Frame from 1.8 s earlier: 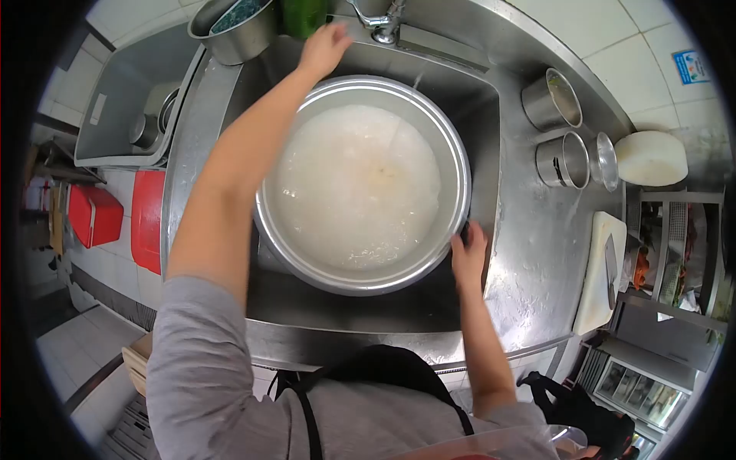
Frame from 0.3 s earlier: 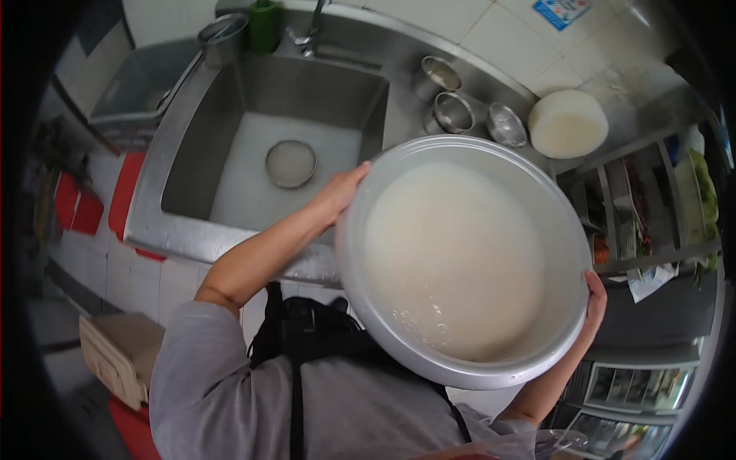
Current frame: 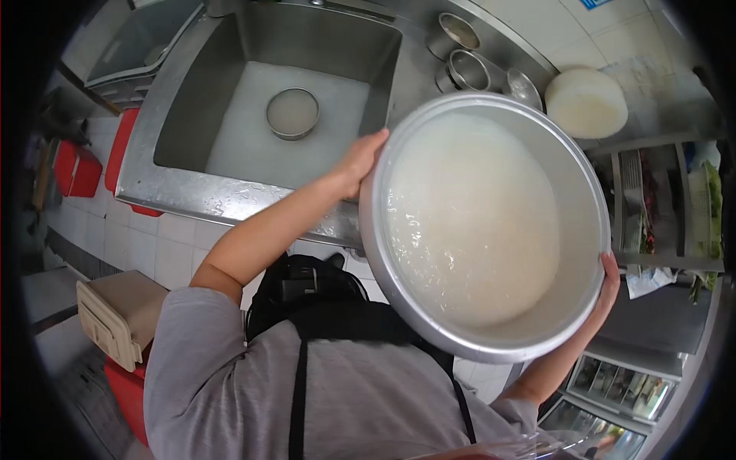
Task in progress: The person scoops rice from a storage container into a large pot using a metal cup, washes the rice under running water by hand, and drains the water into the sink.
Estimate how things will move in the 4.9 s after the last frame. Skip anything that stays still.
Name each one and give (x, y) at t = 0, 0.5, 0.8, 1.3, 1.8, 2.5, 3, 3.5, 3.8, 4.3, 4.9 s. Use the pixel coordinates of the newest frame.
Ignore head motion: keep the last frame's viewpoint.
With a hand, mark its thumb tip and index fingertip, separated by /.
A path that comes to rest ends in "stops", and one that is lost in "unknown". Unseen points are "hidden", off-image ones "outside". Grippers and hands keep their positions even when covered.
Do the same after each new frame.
large metal rice pot: (485, 227) (477, 192) (474, 187) (474, 184) (471, 181) (475, 178) (471, 183) (472, 177) (468, 174) (467, 168) (467, 165)
steel cup: (463, 72) (463, 72) (463, 72) (463, 72) (463, 72) (460, 61) (294, 52) (326, 107) (296, 116) (220, 91) (241, 91)
left hand: (386, 126)/(397, 142) (355, 97)/(364, 103) (347, 107)/(352, 115) (357, 108)/(364, 113) (362, 123)/(362, 126) (449, 57)/(445, 57) (284, 56)/(289, 59) (328, 118)/(303, 129) (299, 127)/(269, 120) (220, 110)/(205, 82) (237, 101)/(228, 67)
right hand: (605, 252)/(597, 235) (613, 200)/(604, 188) (615, 188)/(605, 177) (618, 178)/(609, 168) (619, 170)/(611, 161) (618, 170)/(616, 159) (616, 161)/(613, 154) (617, 158)/(613, 148) (615, 152)/(610, 142) (613, 137)/(607, 125) (614, 132)/(608, 119)

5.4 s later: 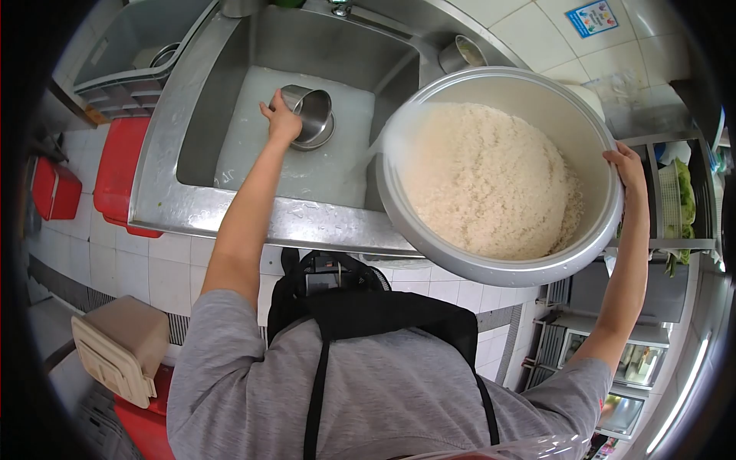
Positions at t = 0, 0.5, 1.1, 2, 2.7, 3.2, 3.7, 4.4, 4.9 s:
steel cup: (306, 109) (365, 142) stops
left hand: (288, 115)/(277, 85) (355, 144)/(343, 129) (358, 146)/(344, 133) (366, 151)/(341, 137) stops
right hand: (607, 152)/(602, 140) (607, 148)/(602, 139) (609, 144)/(606, 136) (610, 135)/(608, 128) (613, 131)/(611, 124) (615, 131)/(613, 123) (615, 127)/(613, 117) (613, 120)/(612, 100) (613, 117)/(614, 88)

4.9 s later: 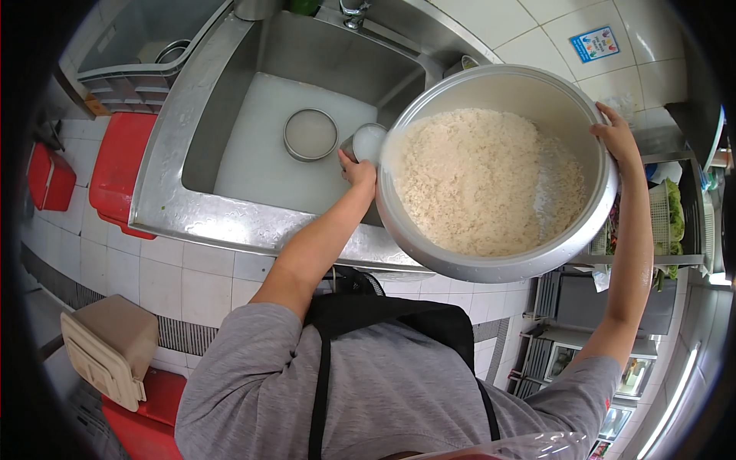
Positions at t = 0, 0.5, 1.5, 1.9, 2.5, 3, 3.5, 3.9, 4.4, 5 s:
large metal rice pot: (497, 172) (497, 170) (498, 170) (498, 169) (499, 168) (499, 167) (486, 187) (470, 197) stops
steel cup: (366, 144) (367, 145) (367, 145) (367, 146) (368, 146) (369, 146) (356, 143) (337, 127) (328, 128) (327, 120)
left hand: (365, 161)/(337, 146) (365, 160)/(339, 145) (365, 160)/(340, 146) (365, 161)/(340, 147) (367, 162)/(341, 147) (365, 160)/(342, 147) (344, 150)/(329, 136) (324, 128)/(311, 115) (315, 126)/(308, 120) (320, 119)/(315, 102)
right hand: (595, 126)/(596, 100) (595, 122)/(596, 96) (594, 120)/(594, 95) (594, 119)/(594, 93) (592, 115)/(592, 90) (591, 116)/(592, 92) (573, 198)/(573, 193) (533, 234)/(531, 232) stops

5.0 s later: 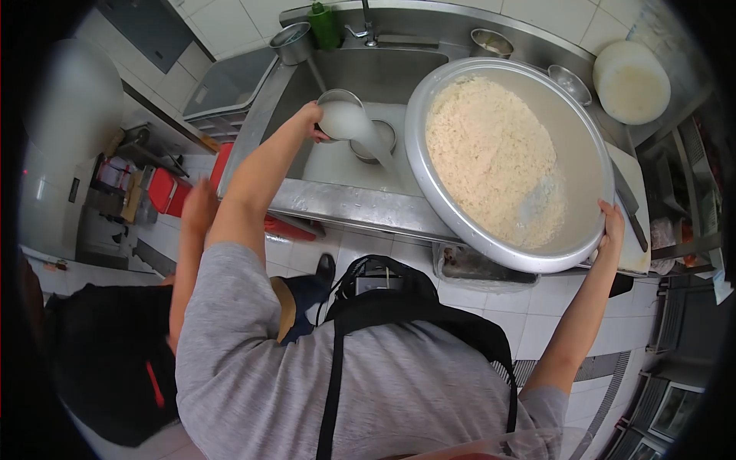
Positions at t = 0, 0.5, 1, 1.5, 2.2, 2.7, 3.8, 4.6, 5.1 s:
steel cup: (339, 115) (353, 111) (357, 109) (355, 100) (358, 90) (359, 86) (485, 18) (442, 45) (441, 48)
left hand: (328, 114)/(329, 105) (337, 103)/(338, 95) (341, 95)/(339, 83) (353, 88)/(345, 68) (347, 99)/(342, 58) (352, 79)/(344, 52) (457, 16)/outside (428, 64)/(407, 27) (428, 65)/(405, 30)
right hand: (601, 197)/(602, 193) (601, 197)/(603, 191) (601, 196)/(603, 191) (602, 196)/(604, 192) (601, 196)/(602, 190) (601, 195)/(602, 190) (603, 198)/(605, 193) (507, 83)/(506, 86) (496, 169)/(492, 141)

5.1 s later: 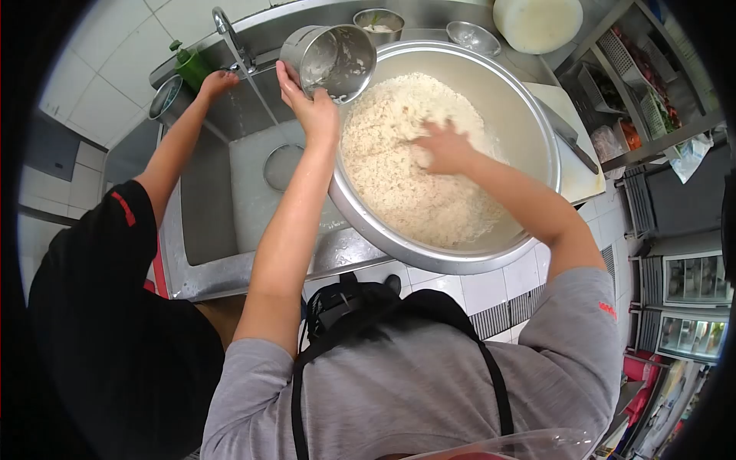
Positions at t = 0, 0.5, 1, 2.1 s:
steel cup: (329, 63) (310, 56) (315, 53) (319, 50)
left hand: (320, 89)/(280, 59) (304, 77)/(273, 68) (306, 74)/(273, 58) (307, 71)/(271, 52)
right hand: (429, 167)/(414, 139) (366, 89)/(372, 92) (439, 141)/(426, 122) (460, 140)/(455, 129)

